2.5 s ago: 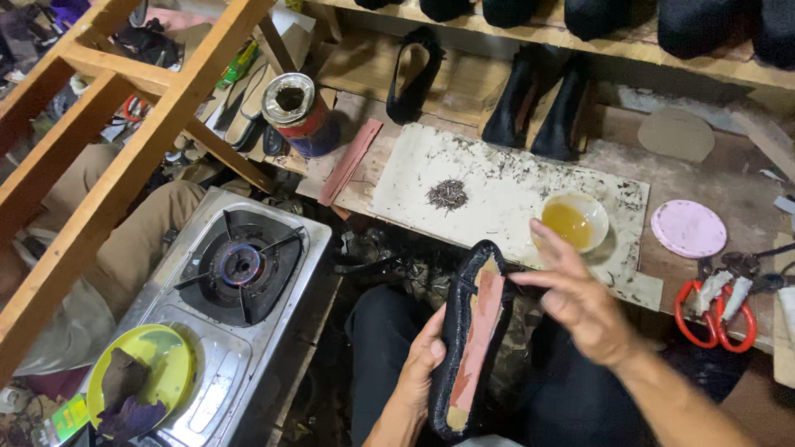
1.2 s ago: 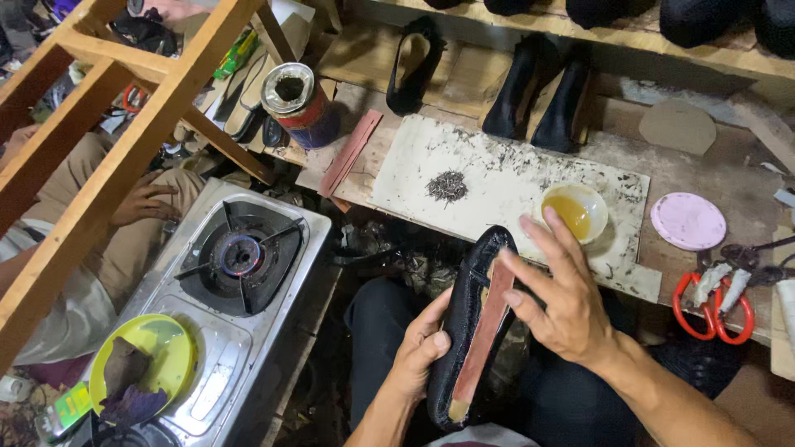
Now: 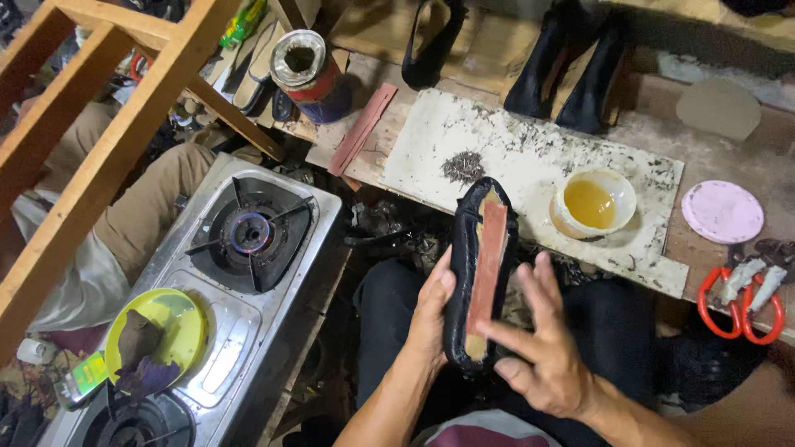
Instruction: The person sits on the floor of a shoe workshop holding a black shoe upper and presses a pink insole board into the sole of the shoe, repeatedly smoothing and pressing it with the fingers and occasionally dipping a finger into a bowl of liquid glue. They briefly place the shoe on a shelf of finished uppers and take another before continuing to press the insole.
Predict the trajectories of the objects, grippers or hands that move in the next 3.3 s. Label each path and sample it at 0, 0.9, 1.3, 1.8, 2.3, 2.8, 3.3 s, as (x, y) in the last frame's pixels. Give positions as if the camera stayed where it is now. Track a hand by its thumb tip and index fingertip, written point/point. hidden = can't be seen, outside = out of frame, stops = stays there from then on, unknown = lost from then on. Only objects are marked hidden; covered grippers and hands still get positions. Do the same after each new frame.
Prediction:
black shoe with pink insole: (481, 276) (496, 312) (495, 313) (496, 320) (486, 319) (464, 307) (478, 318)
left hand: (448, 273)/(470, 237) (468, 317)/(484, 269) (474, 317)/(484, 272) (472, 319)/(487, 276) (460, 320)/(481, 278) (436, 304)/(460, 269) (424, 312)/(455, 296)
right hand: (496, 370)/(476, 340) (522, 299)/(517, 260) (511, 308)/(507, 283) (510, 311)/(505, 283) (533, 290)/(527, 259) (484, 344)/(477, 304) (587, 243)/(551, 218)

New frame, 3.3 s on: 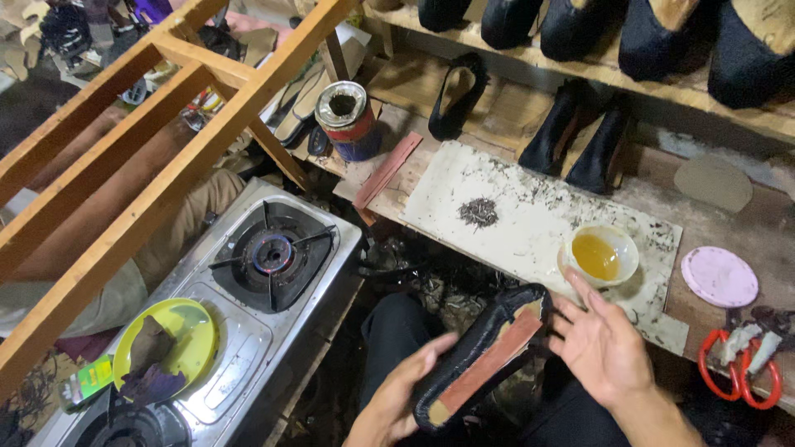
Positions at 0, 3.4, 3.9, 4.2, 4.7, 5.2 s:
black shoe with pink insole: (484, 356) (512, 112) stops
black shoe with pink insole: (457, 96) (461, 182) (437, 360) (446, 372) (485, 374) (503, 381)
left hand: (431, 347)/(461, 335) (426, 224)/(442, 206) (416, 346)/(435, 333) (420, 359)/(433, 321) (454, 325)/(479, 302) (479, 336)/(491, 305)
right hand: (593, 293)/(558, 267) (519, 376)/(523, 356) (583, 296)/(595, 267) (564, 288)/(580, 259) (532, 384)/(521, 344) (519, 361)/(507, 327)

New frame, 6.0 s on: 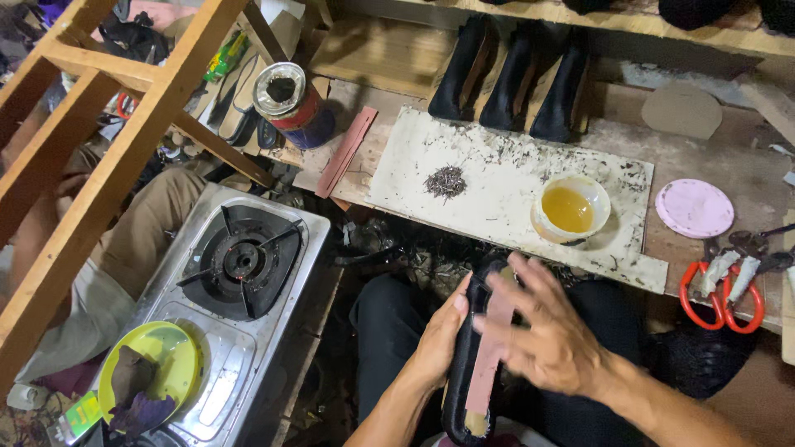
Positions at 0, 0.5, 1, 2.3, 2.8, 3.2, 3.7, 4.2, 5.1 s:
black shoe with pink insole: (483, 350) (439, 300) (477, 307) (483, 294) (496, 292) (471, 292) (481, 286) (497, 293) (497, 299)
left hand: (459, 294)/(477, 272) (407, 290)/(433, 277) (445, 300)/(467, 263) (449, 294)/(464, 258) (462, 296)/(474, 258) (437, 286)/(456, 258) (448, 273)/(466, 249) (470, 278)/(489, 254) (467, 281)/(491, 262)
right hand: (499, 350)/(480, 327) (550, 244)/(566, 210) (505, 359)/(487, 324) (533, 303)/(530, 288) (495, 381)/(473, 348) (535, 252)/(548, 223) (548, 285)/(548, 283) (501, 376)/(477, 353) (504, 394)/(481, 373)

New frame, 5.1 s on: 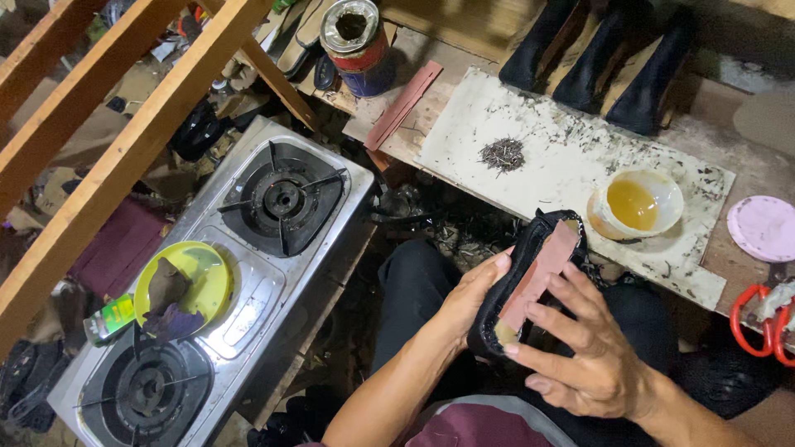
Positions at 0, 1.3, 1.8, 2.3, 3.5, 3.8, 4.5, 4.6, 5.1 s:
black shoe with pink insole: (530, 283) (491, 291) (510, 309) (489, 298) (517, 314) (507, 309) (514, 312) stops
left hand: (504, 259)/(530, 246) (465, 273)/(480, 228) (489, 294)/(514, 237) (464, 271)/(479, 229) (503, 306)/(524, 243) (483, 286)/(504, 230) (494, 296)/(513, 237) (494, 298)/(512, 238) (499, 304)/(517, 245)
right hand: (524, 375)/(506, 350) (591, 256)/(589, 258) (530, 287)/(519, 250) (613, 233)/(624, 223) (556, 271)/(545, 243) (569, 266)/(567, 243) (531, 300)/(520, 267) (527, 306)/(513, 281) (542, 287)/(531, 258)

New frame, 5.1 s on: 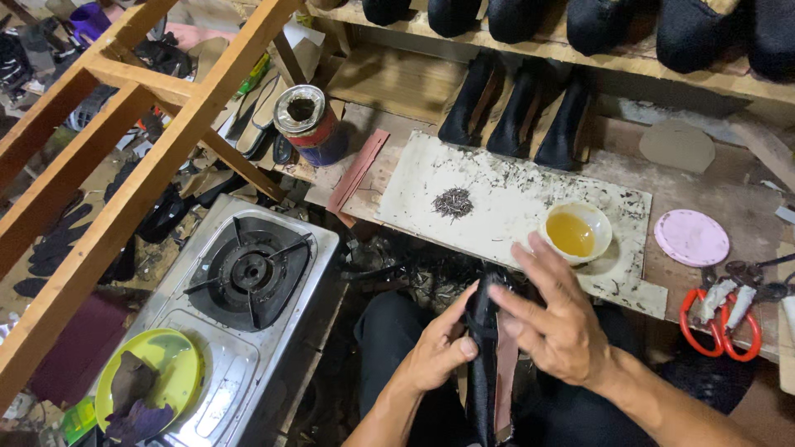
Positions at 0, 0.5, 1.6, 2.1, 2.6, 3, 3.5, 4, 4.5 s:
black shoe with pink insole: (491, 356) (487, 356) (468, 334) (471, 370) (473, 334) (489, 316) (489, 319) (489, 320) (481, 327)
left hand: (472, 345)/(482, 284) (474, 325)/(482, 278) (417, 306)/(442, 280) (411, 335)/(472, 320) (439, 330)/(459, 292) (457, 309)/(474, 273) (462, 310)/(477, 275) (462, 306)/(479, 277) (447, 308)/(472, 287)
right hand: (508, 322)/(493, 296) (508, 345)/(489, 319) (526, 337)/(507, 303) (554, 282)/(543, 258) (567, 257)/(576, 259) (483, 406)/(470, 359) (495, 377)/(479, 343) (490, 395)/(471, 366) (557, 285)/(559, 267)

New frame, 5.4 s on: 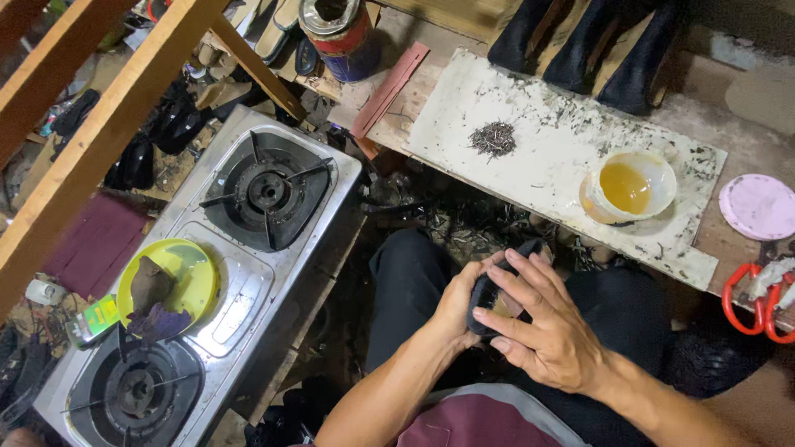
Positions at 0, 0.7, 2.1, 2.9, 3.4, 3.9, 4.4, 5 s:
black shoe with pink insole: (502, 288) (498, 313) (474, 273) (496, 300) (509, 285) (492, 277) (486, 277) (497, 276)
left hand: (480, 261)/(510, 251) (494, 275)/(518, 279) (441, 275)/(458, 233) (472, 282)/(491, 247) (482, 277)/(493, 237) (468, 264)/(469, 227) (462, 268)/(465, 230) (472, 270)/(474, 230)
right hand: (495, 343)/(477, 313) (498, 355)/(478, 331) (580, 226)/(596, 199) (523, 298)/(518, 248) (520, 319)/(506, 286) (510, 330)/(498, 307) (606, 215)/(625, 213) (497, 337)/(485, 309)

